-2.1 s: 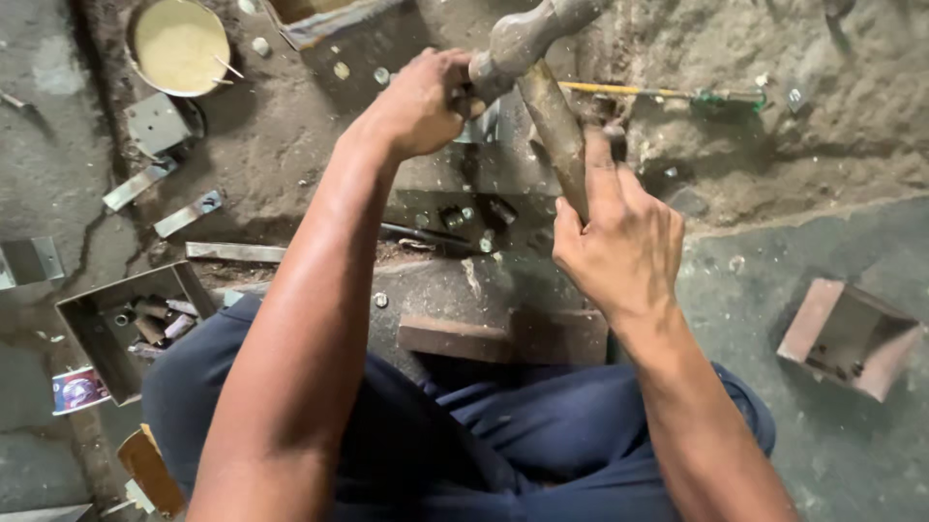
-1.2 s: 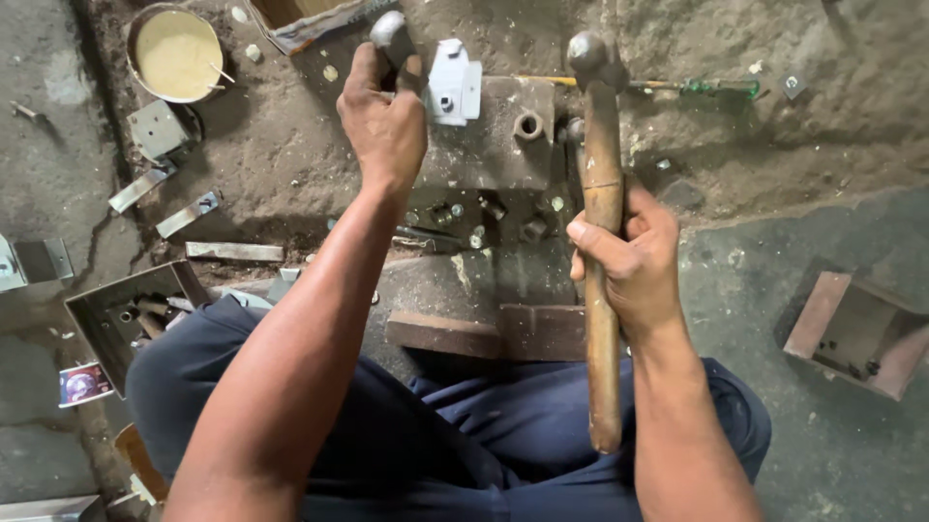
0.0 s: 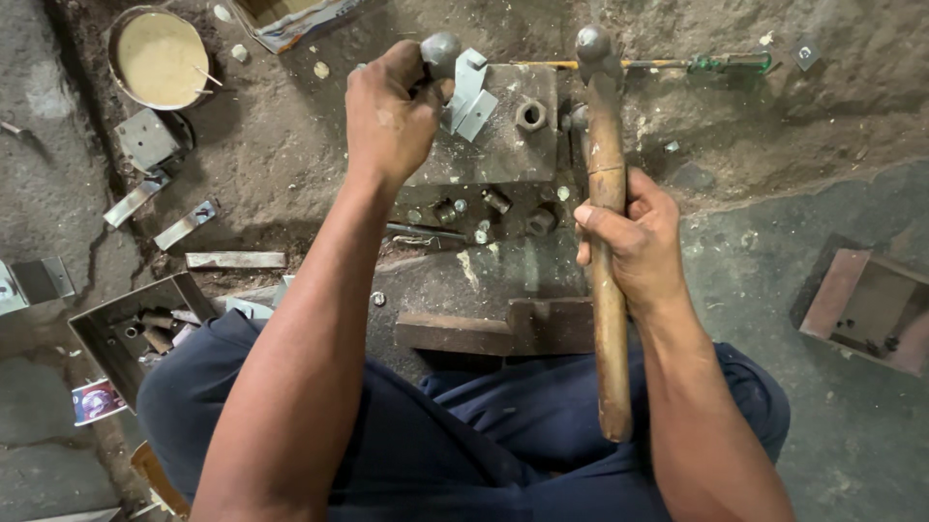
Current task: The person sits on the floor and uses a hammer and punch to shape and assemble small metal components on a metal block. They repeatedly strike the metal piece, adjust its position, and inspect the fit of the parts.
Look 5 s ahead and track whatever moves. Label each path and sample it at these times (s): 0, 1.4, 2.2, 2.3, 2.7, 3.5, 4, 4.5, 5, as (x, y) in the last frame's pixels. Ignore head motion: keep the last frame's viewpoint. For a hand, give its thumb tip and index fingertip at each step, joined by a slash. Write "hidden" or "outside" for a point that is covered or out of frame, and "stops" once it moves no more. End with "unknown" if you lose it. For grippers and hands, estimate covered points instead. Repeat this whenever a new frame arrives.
large ball-peen hammer: (607, 210) (657, 189) (633, 195) stops
steel punch: (438, 62) (443, 63) (424, 47) (422, 42) outside (424, 74) (427, 51) (439, 57) (438, 57)
bent silver metal bracket: (469, 99) (477, 93) (447, 92) (439, 80) outside (449, 120) (461, 105) stops
rectangular steel block: (453, 335) (453, 335) (453, 335) (437, 331) (431, 189) (501, 88) stops
left hand: (436, 82)/(441, 72) (451, 88)/(431, 62) (432, 59)/(421, 48) (429, 55)/(415, 48) outside (430, 90)/(417, 72) (432, 71)/(426, 65) (449, 87)/(439, 57) (446, 83)/(437, 55)
right hand: (582, 208)/(591, 192) (635, 209)/(634, 158) (488, 293)/(506, 236) (450, 370)/(447, 309) (465, 203)/(453, 172) (507, 145)/(499, 148) (491, 120)/(484, 126) stops

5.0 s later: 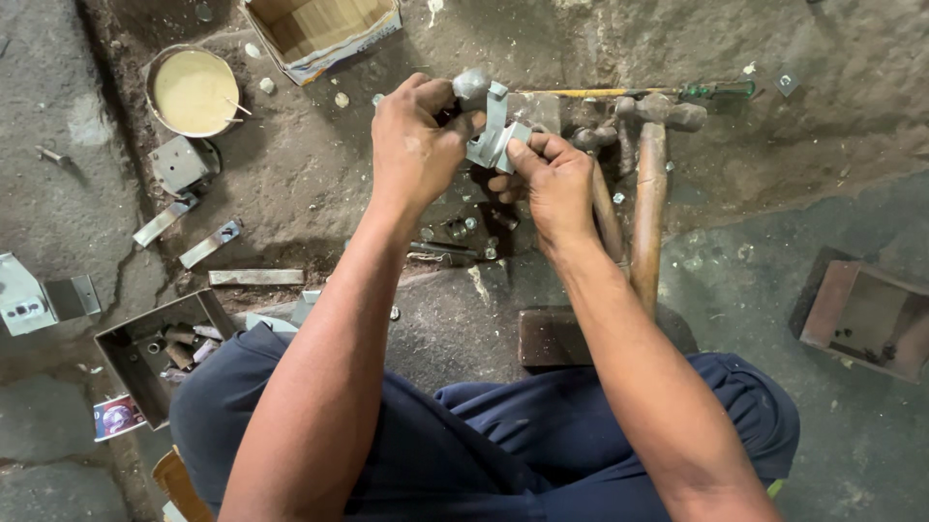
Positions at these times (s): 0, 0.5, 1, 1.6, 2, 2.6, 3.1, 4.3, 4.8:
large ball-peen hammer: (649, 206) (649, 206) (645, 240) (774, 224) (588, 300) (619, 359) (595, 350) (589, 334) (589, 334)
steel punch: (469, 91) (475, 99) (469, 108) (466, 103) (451, 85) (430, 60) (433, 106) (425, 65) (441, 83)
bent silver metal bracket: (496, 133) (502, 137) (497, 139) (495, 132) (477, 120) (483, 118) (476, 128) (447, 125) (453, 125)
left hand: (477, 115)/(468, 89) (483, 124)/(466, 110) (475, 128)/(453, 122) (469, 127)/(452, 120) (460, 131)/(452, 111) (437, 49)/(435, 32) (440, 90)/(421, 101) (429, 77)/(426, 60) (443, 103)/(428, 95)
right hand: (512, 142)/(506, 148) (541, 139)/(538, 139) (618, 252)/(627, 244) (696, 317)/(724, 261) (593, 312)/(608, 270) (617, 328)/(596, 325) (586, 323)/(578, 318) (438, 173)/(501, 54) (525, 229)/(606, 122)

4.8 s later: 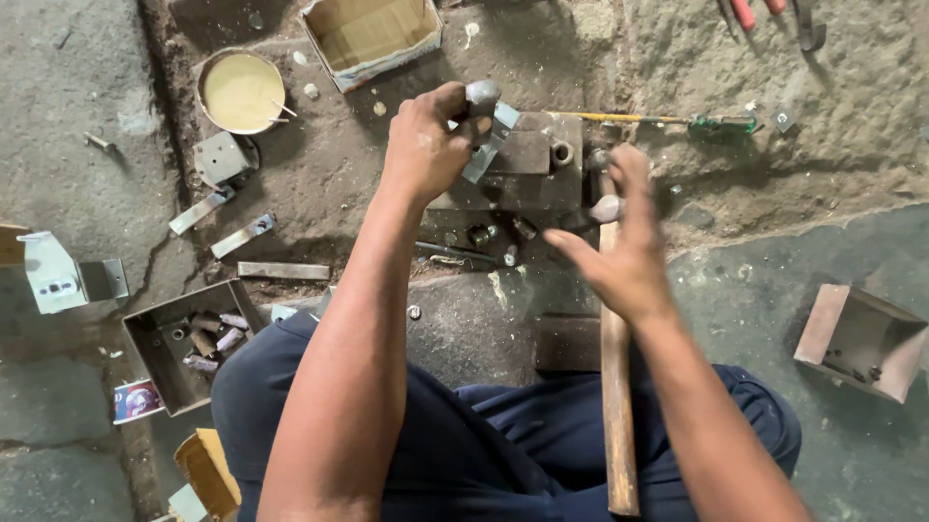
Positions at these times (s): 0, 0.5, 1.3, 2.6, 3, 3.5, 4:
large ball-peen hammer: (615, 341) (615, 341) (615, 341) (621, 351) (927, 362) (624, 311) (664, 316)
steel punch: (480, 104) (473, 100) (464, 100) (468, 109) (470, 109) (451, 89) (435, 100)
bent silver metal bracket: (489, 142) (494, 130) (488, 131) (479, 126) (479, 121) (474, 122) (472, 126)
left hand: (481, 122)/(468, 114) (477, 119)/(473, 101) (467, 117)/(455, 103) (466, 125)/(450, 118) (472, 130)/(458, 122) (461, 102)/(451, 85) (456, 126)/(441, 101)
right hand: (550, 240)/(631, 149) (657, 282)/(690, 250) (666, 272)/(686, 246) (592, 345)/(599, 322) (688, 296)/(719, 217) (608, 333)/(604, 299) (642, 319)/(627, 299)

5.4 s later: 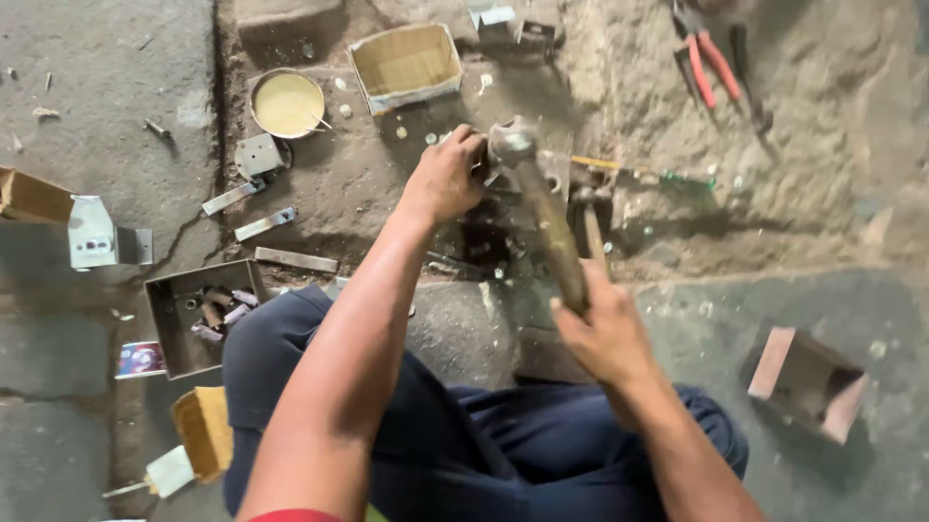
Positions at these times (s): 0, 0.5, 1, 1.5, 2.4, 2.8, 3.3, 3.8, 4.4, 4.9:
large ball-peen hammer: (563, 268) (630, 327) (638, 328) (566, 262) (622, 372) stops
steel punch: hidden (470, 127) (475, 137) (466, 140) (450, 145) (420, 190) stops
bent silver metal bracket: hidden (482, 164) (489, 162) hidden hidden (563, 269) (611, 265) (609, 270) (630, 273) (642, 273)
left hand: (476, 176)/(488, 144) (487, 137)/(466, 122) (486, 151)/(471, 148) (488, 161)/(472, 155) (465, 150)/(454, 146) (569, 222)/(564, 210) (595, 197)/(576, 200) (602, 264)/(597, 263) (618, 292)/(596, 294) (624, 293)/(609, 289)
right hand: (551, 301)/(569, 269) (612, 334)/(610, 320) (621, 335)/(617, 319) (565, 287)/(577, 235) (554, 313)/(626, 249) (523, 291)/(593, 215) (618, 293)/(607, 220) (642, 242)/(604, 228) (648, 261)/(626, 248) (667, 270)/(631, 251)

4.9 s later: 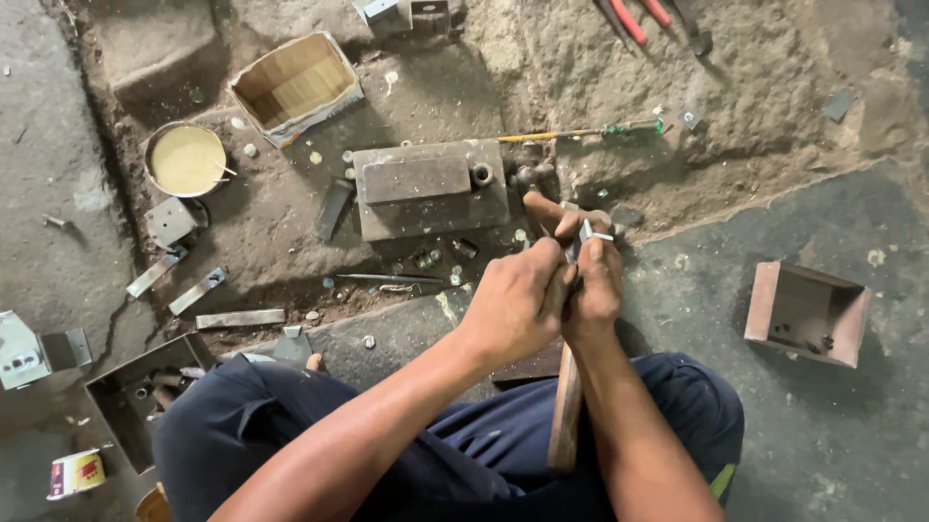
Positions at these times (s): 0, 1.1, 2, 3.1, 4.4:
bent silver metal bracket: (581, 246) (528, 266) (485, 239) (413, 152) (446, 185)
small ball-peen hammer: (543, 207) (543, 207) (543, 207) (622, 217) (555, 416)
left hand: (569, 270)/(552, 269) (527, 194)/(556, 229) (457, 152)/(501, 203) (329, 85)/(395, 116) (347, 85)/(446, 139)
right hand: (600, 240)/(565, 224) (623, 194)/(616, 196) (485, 291)/(533, 191) (618, 225)/(612, 212) (546, 427)/(586, 365)

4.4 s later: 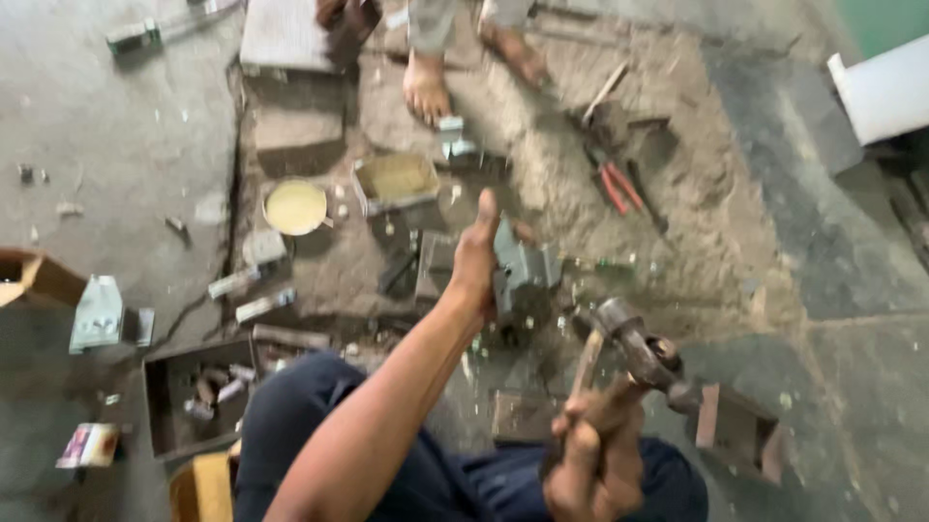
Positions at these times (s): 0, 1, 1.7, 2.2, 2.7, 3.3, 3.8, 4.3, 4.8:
bent silver metal bracket: (523, 265) (568, 364) (569, 345) (562, 351) (544, 370) (564, 367) (554, 348) (552, 340) (515, 311)
small ball-peen hammer: (617, 399) (541, 423) (545, 419) (535, 427) (553, 447) (528, 439) (540, 434) stops
left hand: (480, 194)/(524, 238) (585, 341)/(563, 339) (572, 347)/(553, 341) (564, 347)/(543, 349) (544, 342)/(520, 344) (569, 353)/(540, 361) (563, 334)/(538, 343) (576, 332)/(544, 336) (500, 261)/(510, 292)
right hand: (596, 428)/(622, 385) (548, 387)/(599, 343) (559, 373)/(569, 354) (546, 370)/(550, 372) (536, 391)/(548, 391) (547, 375)/(546, 373) (547, 373)/(549, 369) (549, 369)/(555, 372) (531, 376)/(552, 356)

